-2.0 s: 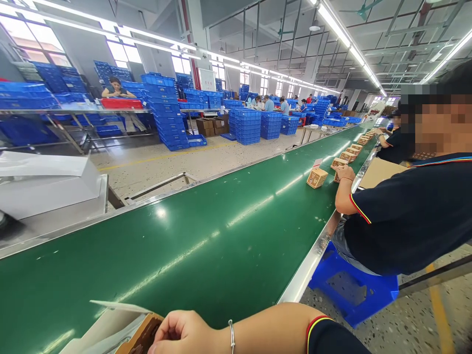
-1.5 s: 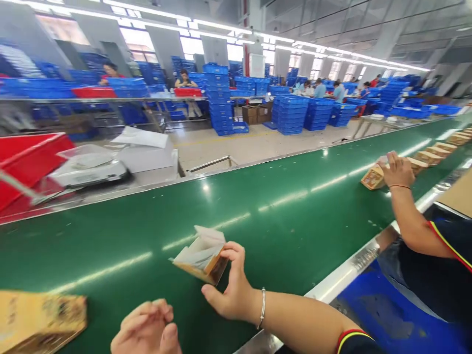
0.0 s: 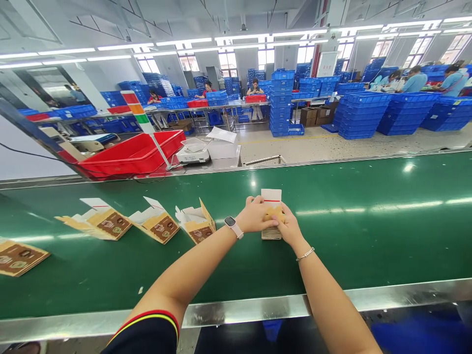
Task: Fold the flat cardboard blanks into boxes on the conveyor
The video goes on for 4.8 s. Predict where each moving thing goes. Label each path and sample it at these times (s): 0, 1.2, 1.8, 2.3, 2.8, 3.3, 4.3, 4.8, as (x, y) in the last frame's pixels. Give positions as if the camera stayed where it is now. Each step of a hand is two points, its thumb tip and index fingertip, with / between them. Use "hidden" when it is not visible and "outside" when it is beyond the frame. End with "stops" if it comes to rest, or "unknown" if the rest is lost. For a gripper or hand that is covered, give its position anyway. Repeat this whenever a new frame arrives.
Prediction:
small tan cardboard box: (271, 218) (300, 220) (312, 213) (386, 211) stops
small tan cardboard box: (198, 224) (198, 224) (198, 224) (240, 222) (260, 222) (285, 222) (313, 220) (324, 217)
small tan cardboard box: (156, 223) (156, 223) (156, 223) (156, 223) (156, 223) (156, 223) (156, 223) (265, 216)
left hand: (276, 223)/(271, 218) (280, 220)/(279, 214) (219, 221)/(222, 218) (251, 217)/(247, 202) (269, 217)/(270, 215) (287, 215)/(282, 203) (237, 215)/(241, 212) (263, 217)/(268, 209)
right hand: (271, 215)/(267, 207) (318, 218)/(326, 215) (307, 224)/(309, 206) (257, 240)/(258, 220) (270, 225)/(268, 230) (299, 216)/(301, 213) (319, 209)/(321, 207) (275, 227)/(275, 214)

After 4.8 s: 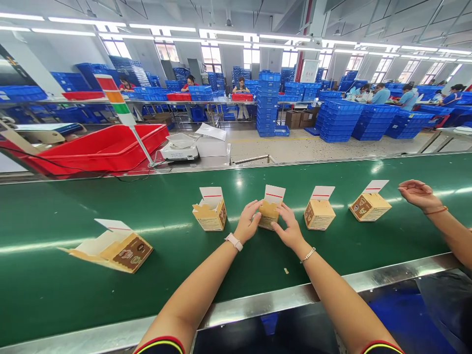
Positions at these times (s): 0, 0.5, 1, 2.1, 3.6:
small tan cardboard box: (270, 211) (281, 212) (292, 209) stops
small tan cardboard box: (211, 212) (211, 212) (211, 212) (263, 206) (292, 200)
small tan cardboard box: (114, 251) (114, 251) (114, 251) (114, 251) (230, 231)
left hand: (261, 214)/(265, 206) (280, 206)/(274, 199) (278, 212)/(273, 203) (262, 204)/(256, 197) (227, 229)/(221, 220)
right hand: (273, 223)/(272, 210) (283, 206)/(289, 206) (295, 212)/(309, 208) (266, 203)/(271, 198) unknown

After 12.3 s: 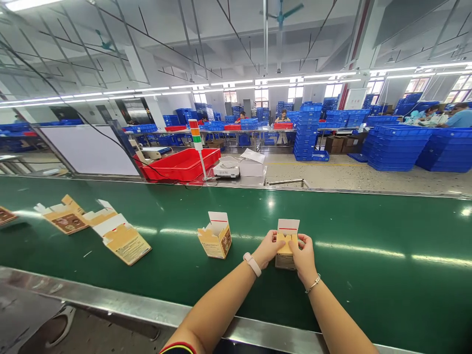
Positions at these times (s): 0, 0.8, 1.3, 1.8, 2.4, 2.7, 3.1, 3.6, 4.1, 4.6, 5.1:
small tan cardboard box: (287, 246) (364, 239) stops
small tan cardboard box: (215, 238) (234, 240) (249, 237) (260, 238) (433, 255) stops
small tan cardboard box: (125, 241) (125, 241) (125, 241) (125, 241) (125, 241) (125, 241) (125, 241) (125, 241) (125, 241) (240, 259) (261, 247)
left hand: (285, 243)/(280, 234) (226, 235)/(215, 223) (244, 240)/(247, 233) (267, 235)/(259, 228) (260, 239)/(256, 237) (249, 240)/(247, 242) (252, 253)/(255, 261) (236, 252)/(243, 260) (177, 269)/(195, 261) (223, 237)/(225, 230) (260, 261)/(245, 230)
right hand: (290, 240)/(295, 237) (268, 264)/(271, 246) (253, 245)/(249, 236) (268, 234)/(273, 230) (288, 240)/(293, 233) (295, 241)/(306, 230) (260, 277)/(256, 259) (253, 274)/(251, 261) (254, 276)/(249, 270) (250, 286)/(254, 253) (265, 257)/(272, 242)

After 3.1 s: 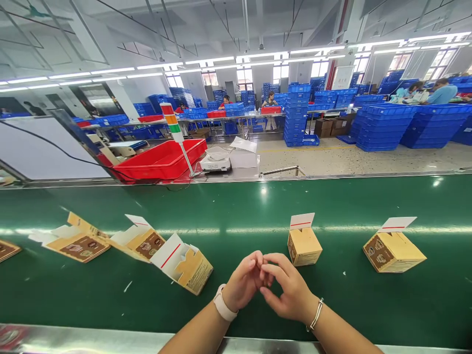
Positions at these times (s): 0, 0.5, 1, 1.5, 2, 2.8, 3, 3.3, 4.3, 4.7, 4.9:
small tan cardboard box: (186, 265) (186, 265) (186, 265) (238, 265) (263, 247) (266, 241) (272, 239) (281, 242) (307, 248) (319, 248) (327, 249)
left hand: (256, 260)/(260, 266) (237, 263)/(246, 269) (162, 307)/(186, 292) (220, 245)/(222, 234) (265, 262)/(244, 230) (263, 256)/(262, 237) (265, 247)/(272, 246) (279, 235)/(270, 231) (307, 233)/(302, 233) (320, 234)/(310, 232) (310, 244)/(303, 238)
right hand: (267, 284)/(262, 266) (259, 281)/(256, 268) (260, 282)/(254, 278) (257, 291)/(257, 256) (269, 257)/(274, 239) (267, 256)/(271, 237) (271, 249)/(270, 249) (283, 235)/(285, 237) (301, 236)/(301, 231) (317, 232)/(318, 231) (341, 235)/(338, 232)

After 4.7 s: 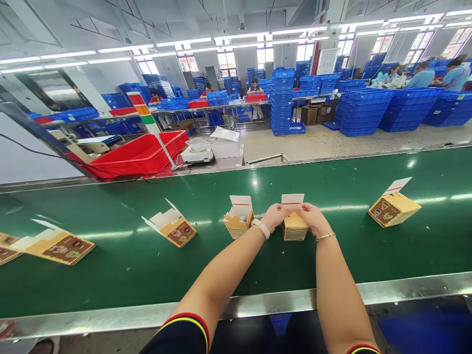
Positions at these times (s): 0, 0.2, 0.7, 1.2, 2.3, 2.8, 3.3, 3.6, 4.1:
small tan cardboard box: (294, 221) (300, 221) (309, 215) (320, 215) (362, 219) stops
small tan cardboard box: (239, 220) (239, 220) (239, 220) (239, 220) (300, 217) (314, 215) (330, 215) stops
small tan cardboard box: (173, 227) (173, 227) (173, 227) (173, 227) (173, 227) (173, 227) (255, 218) (265, 219) (278, 216)
left hand: (295, 210)/(288, 209) (285, 218)/(280, 214) (249, 235)/(250, 236) (248, 240)/(248, 241) (299, 212)/(295, 208) (304, 227)/(299, 218) (250, 218)/(249, 215) (260, 211)/(253, 208) (266, 209)/(260, 205)
right hand: (293, 208)/(294, 208) (311, 208)/(310, 206) (300, 226)/(301, 210) (311, 225)/(314, 209) (305, 211)/(310, 205) (316, 216)/(333, 207) (257, 228)/(255, 216) (270, 211)/(273, 209) (284, 214)/(295, 208)

